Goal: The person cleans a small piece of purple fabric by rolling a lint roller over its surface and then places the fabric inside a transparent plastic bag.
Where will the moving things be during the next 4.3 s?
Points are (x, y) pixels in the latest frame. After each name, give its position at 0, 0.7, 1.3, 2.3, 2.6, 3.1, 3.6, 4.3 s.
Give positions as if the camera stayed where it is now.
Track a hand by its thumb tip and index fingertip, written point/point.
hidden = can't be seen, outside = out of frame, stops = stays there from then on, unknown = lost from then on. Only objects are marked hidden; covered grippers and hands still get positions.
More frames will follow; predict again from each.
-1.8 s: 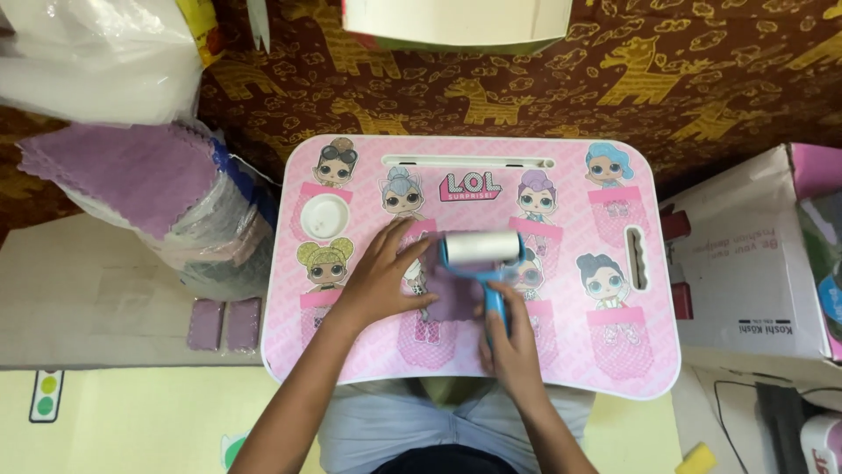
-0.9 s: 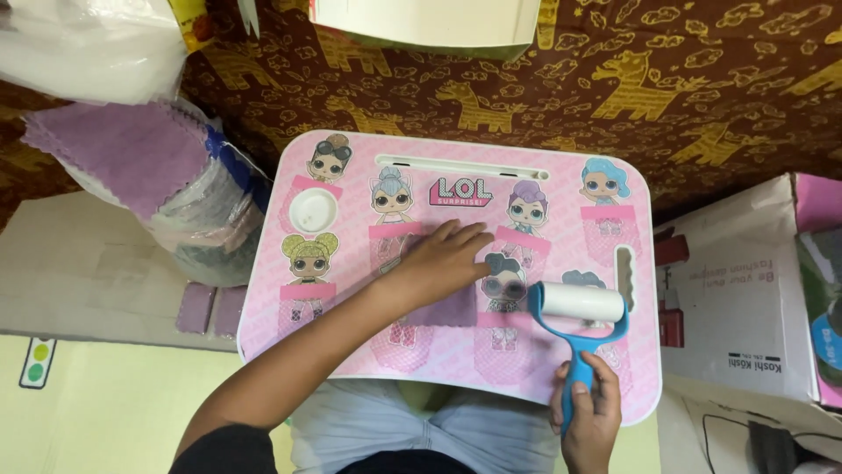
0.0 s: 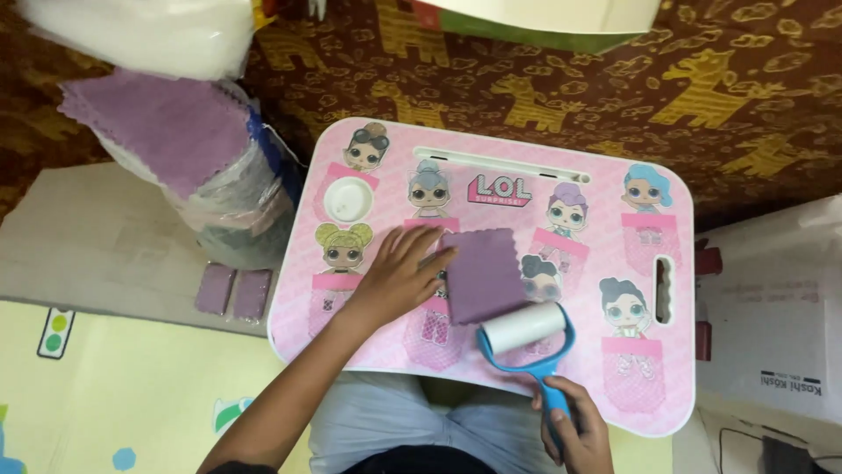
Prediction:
blue lint roller: (535, 363) (465, 265) (482, 326) (494, 317) (459, 256) (498, 350) (483, 257) (488, 331)
small purple fabric piece: (483, 274) (460, 278) (476, 264) (474, 268) (473, 272) (478, 270) (469, 278) (478, 269)
left hand: (439, 278)/(452, 252) (395, 250)/(410, 225) (415, 271)/(435, 251) (416, 272)/(438, 252) (394, 251)/(413, 226) (418, 272)/(439, 250) (406, 268)/(426, 243) (412, 276)/(441, 252)
right hand: (555, 410)/(547, 381) (480, 294)/(471, 274) (475, 369)/(482, 341) (514, 352)/(504, 323) (483, 284)/(465, 262) (511, 393)/(506, 364) (490, 289)/(488, 266) (473, 374)/(485, 346)

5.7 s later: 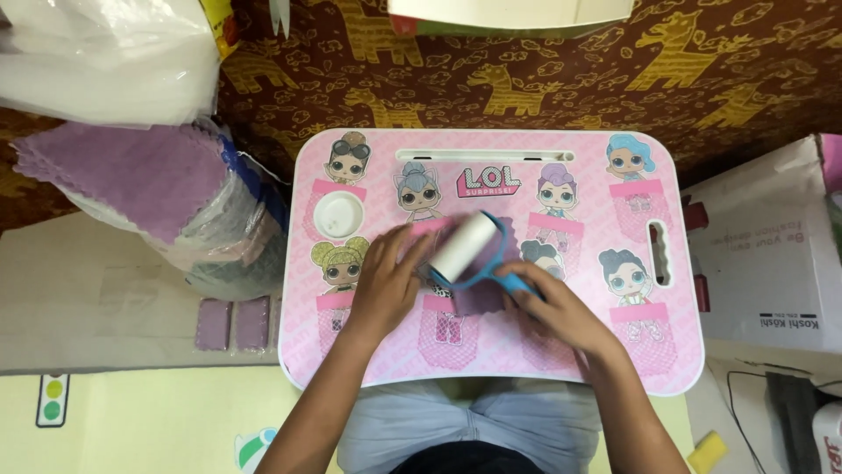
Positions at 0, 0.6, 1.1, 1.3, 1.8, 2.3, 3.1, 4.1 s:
blue lint roller: (484, 269) (506, 295) (501, 293) (518, 335) (607, 253) (535, 26) (483, 39) (492, 52)
small purple fabric piece: (478, 276) (483, 260) (482, 261) (485, 265) (489, 272) (486, 266) (482, 256) (489, 272)
left hand: (410, 271)/(432, 235) (420, 281)/(444, 249) (418, 280)/(444, 247) (419, 279)/(445, 251) (423, 285)/(445, 254) (420, 275)/(444, 251) (422, 272)/(445, 246) (449, 251)/(441, 232)
right hand: (515, 291)/(497, 275) (521, 328)/(512, 310) (515, 327)/(507, 309) (534, 375)/(524, 351) (628, 343)/(618, 294) (549, 156)/(559, 34) (496, 86)/outside (513, 253)/(514, 227)

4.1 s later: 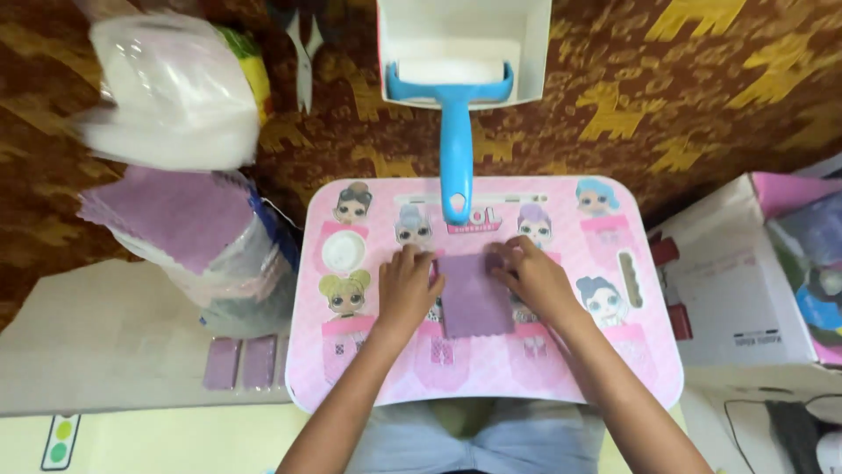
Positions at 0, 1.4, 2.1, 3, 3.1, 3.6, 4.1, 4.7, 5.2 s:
blue lint roller: (453, 108) (453, 108) (453, 108) (453, 108) (453, 108) (453, 108) (447, 89) (511, 314) (496, 341)
small purple fabric piece: (475, 294) (476, 294) (475, 299) (461, 291) (462, 291) (464, 295) (460, 283) (459, 296) (462, 289)
left hand: (440, 276)/(432, 260) (442, 301)/(451, 292) (440, 311)/(447, 310) (426, 282)/(443, 268) (425, 284)/(443, 269) (421, 292)/(444, 265) (426, 289)/(443, 264) (426, 297)/(439, 274) (427, 295)/(443, 271)
right hand: (494, 274)/(494, 253) (503, 302)/(502, 296) (504, 317)/(504, 316) (458, 352)/(451, 333) (456, 356)/(449, 336) (514, 180)/(513, 119) (438, 131)/(437, 73) (529, 362)/(519, 331) (511, 373)/(502, 352)

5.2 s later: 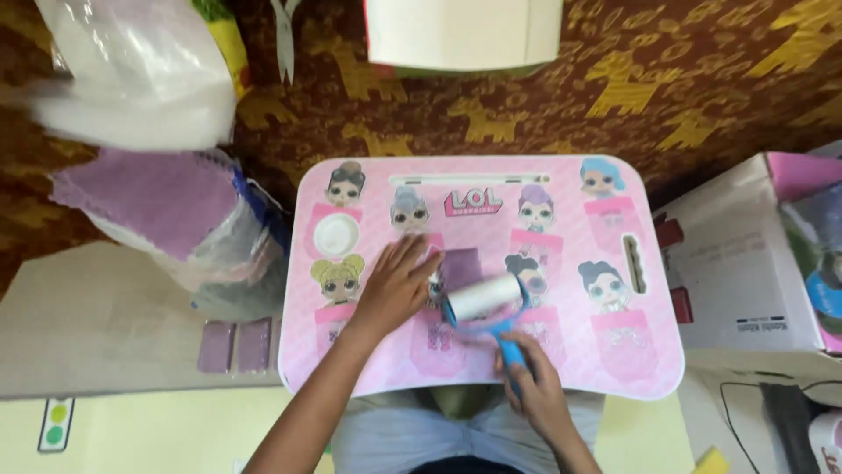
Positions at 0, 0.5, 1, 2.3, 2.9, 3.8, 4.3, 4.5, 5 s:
blue lint roller: (496, 327) (498, 315) (485, 288) (488, 277) (497, 308) (503, 315) (494, 289) (515, 332) (474, 282)
small purple fabric piece: (462, 273) (457, 270) (466, 281) (462, 285) (460, 271) (462, 272) (464, 290) (462, 279) (470, 281)
right hand: (512, 360)/(503, 338) (517, 346)/(503, 321) (522, 295)/(494, 282) (494, 306)/(489, 281) (531, 326)/(508, 307) (515, 345)/(507, 321) (501, 318)/(496, 294) (533, 362)/(523, 336) (507, 292)/(484, 281)

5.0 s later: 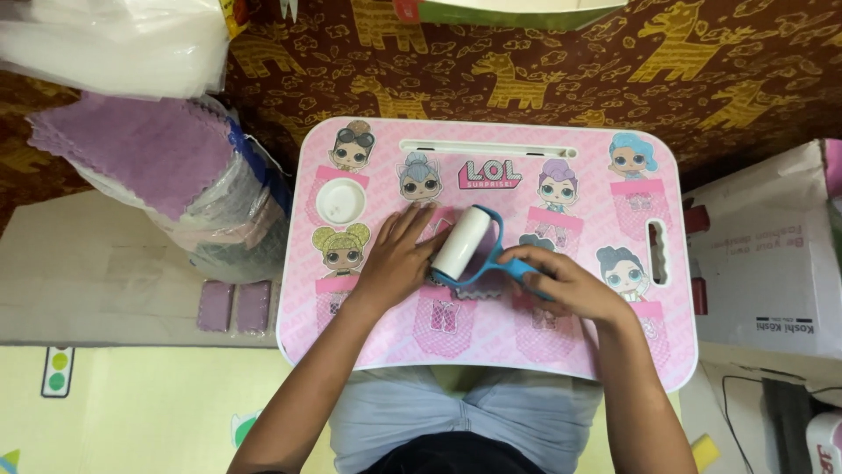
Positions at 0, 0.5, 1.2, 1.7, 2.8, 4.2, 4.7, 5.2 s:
blue lint roller: (485, 261) (548, 336) (601, 304) (606, 302) (468, 252) (523, 309) (479, 253) (529, 320)
left hand: (425, 258)/(449, 233) (428, 253)/(451, 230) (484, 247)/(498, 251) (462, 261)/(469, 264) (407, 245)/(431, 223) (420, 264)/(445, 235) (414, 256)/(442, 222) (425, 268)/(449, 236)
right hand: (523, 277)/(499, 263) (575, 368)/(559, 343) (613, 340)/(607, 314) (618, 340)/(615, 315) (513, 287)/(492, 267) (550, 340)/(536, 317) (520, 271)/(494, 258) (556, 355)/(540, 324)

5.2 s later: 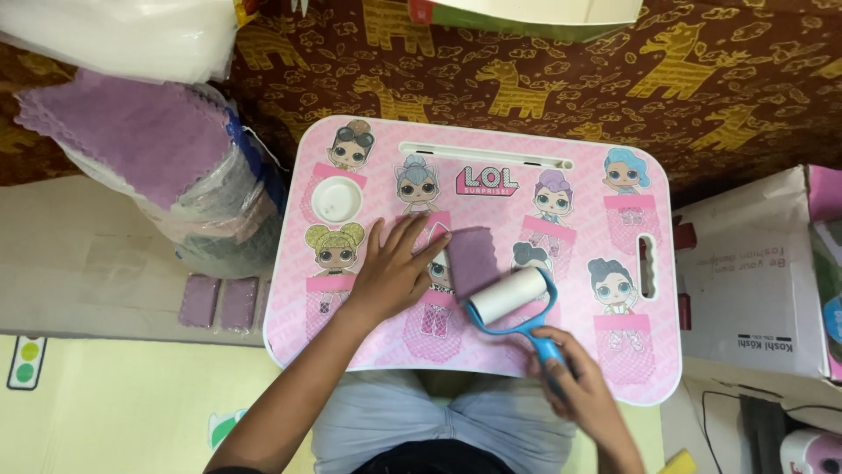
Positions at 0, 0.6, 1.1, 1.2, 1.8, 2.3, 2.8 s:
blue lint roller: (522, 327) (499, 264) (510, 301) (492, 276) (515, 324) (490, 258) (532, 352)
small purple fabric piece: (474, 261) (475, 274) (469, 253) (473, 266) (473, 259) (472, 283) (488, 292)
left hand: (420, 270)/(447, 238) (418, 268)/(445, 242) (420, 269)/(444, 236) (415, 268)/(442, 230) (418, 267)/(446, 238) (409, 262)/(435, 227) (437, 289)/(470, 271)
right hand: (548, 362)/(533, 331) (512, 298)/(505, 273) (542, 324)/(521, 308) (523, 299)/(503, 284) (536, 358)/(525, 333) (502, 292)/(496, 266) (551, 394)/(542, 364)

